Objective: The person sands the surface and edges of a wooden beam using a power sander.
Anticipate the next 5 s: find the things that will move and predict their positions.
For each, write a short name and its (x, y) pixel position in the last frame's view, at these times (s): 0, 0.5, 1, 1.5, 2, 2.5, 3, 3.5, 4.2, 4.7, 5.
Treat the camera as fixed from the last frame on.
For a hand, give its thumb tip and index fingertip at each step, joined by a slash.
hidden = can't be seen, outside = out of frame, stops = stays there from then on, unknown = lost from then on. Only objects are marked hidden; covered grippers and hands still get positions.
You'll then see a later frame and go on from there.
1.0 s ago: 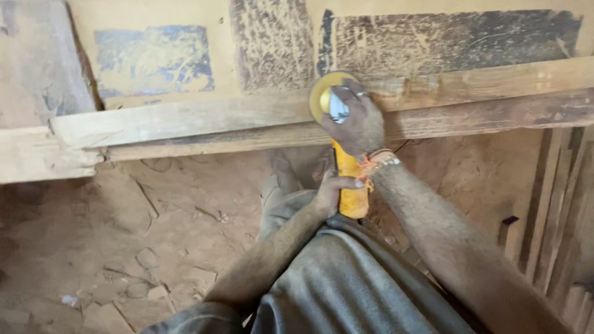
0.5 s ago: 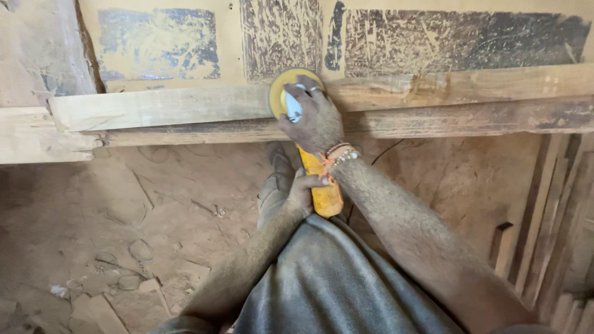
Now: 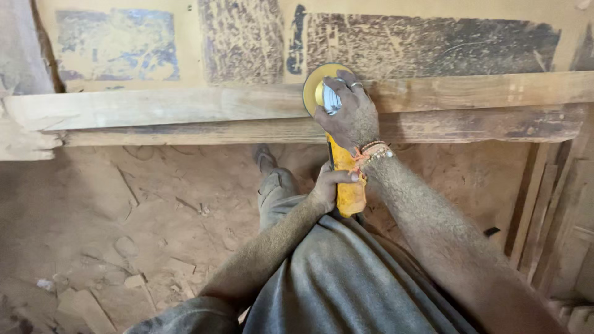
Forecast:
yellow power sander: (341, 144) (448, 130) (456, 122) (310, 144) (245, 145) (359, 142) (529, 132) (532, 134) (340, 159) (389, 154) (450, 146)
left hand: (354, 177)/(358, 164) (458, 165)/(462, 155) (470, 157)/(469, 150) (331, 175)/(334, 163) (266, 174)/(269, 154) (370, 176)/(374, 165) (534, 167)/(534, 159) (542, 171)/(540, 153) (359, 189)/(361, 171) (409, 184)/(413, 167) (473, 181)/(477, 163)
right hand: (320, 108)/(328, 80) (436, 89)/(449, 63) (446, 81)/(458, 54) (279, 121)/(282, 90) (211, 124)/(208, 90) (340, 111)/(351, 81) (520, 94)/(544, 63) (527, 95)/(550, 69) (313, 149)/(336, 105) (362, 141)/(384, 95) (429, 129)/(455, 86)

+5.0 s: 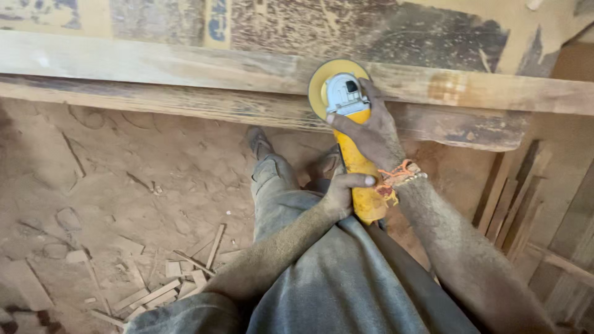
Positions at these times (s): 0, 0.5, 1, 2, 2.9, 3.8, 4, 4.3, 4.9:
yellow power sander: (353, 142) (430, 135) (471, 125) (310, 119) (314, 125) (174, 114) (230, 118) (307, 153) (364, 243)
long wooden beam: (381, 82) (381, 82) (381, 82) (381, 82) (381, 82) (381, 82) (381, 82) (381, 82) (295, 88)
left hand: (369, 180)/(377, 163) (439, 178)/(443, 168) (481, 168)/(480, 162) (330, 155)/(339, 144) (329, 166)/(337, 152) (193, 149)/(205, 133) (237, 173)/(244, 151) (259, 205)/(280, 166) (206, 113)/(213, 69)
right hand: (332, 120)/(365, 81) (419, 111)/(449, 78) (474, 92)/(504, 66) (278, 99)/(297, 58) (291, 97)/(304, 63) (139, 123)/(192, 71) (197, 132)/(209, 127) (287, 157)/(297, 145) (352, 236)/(362, 233)

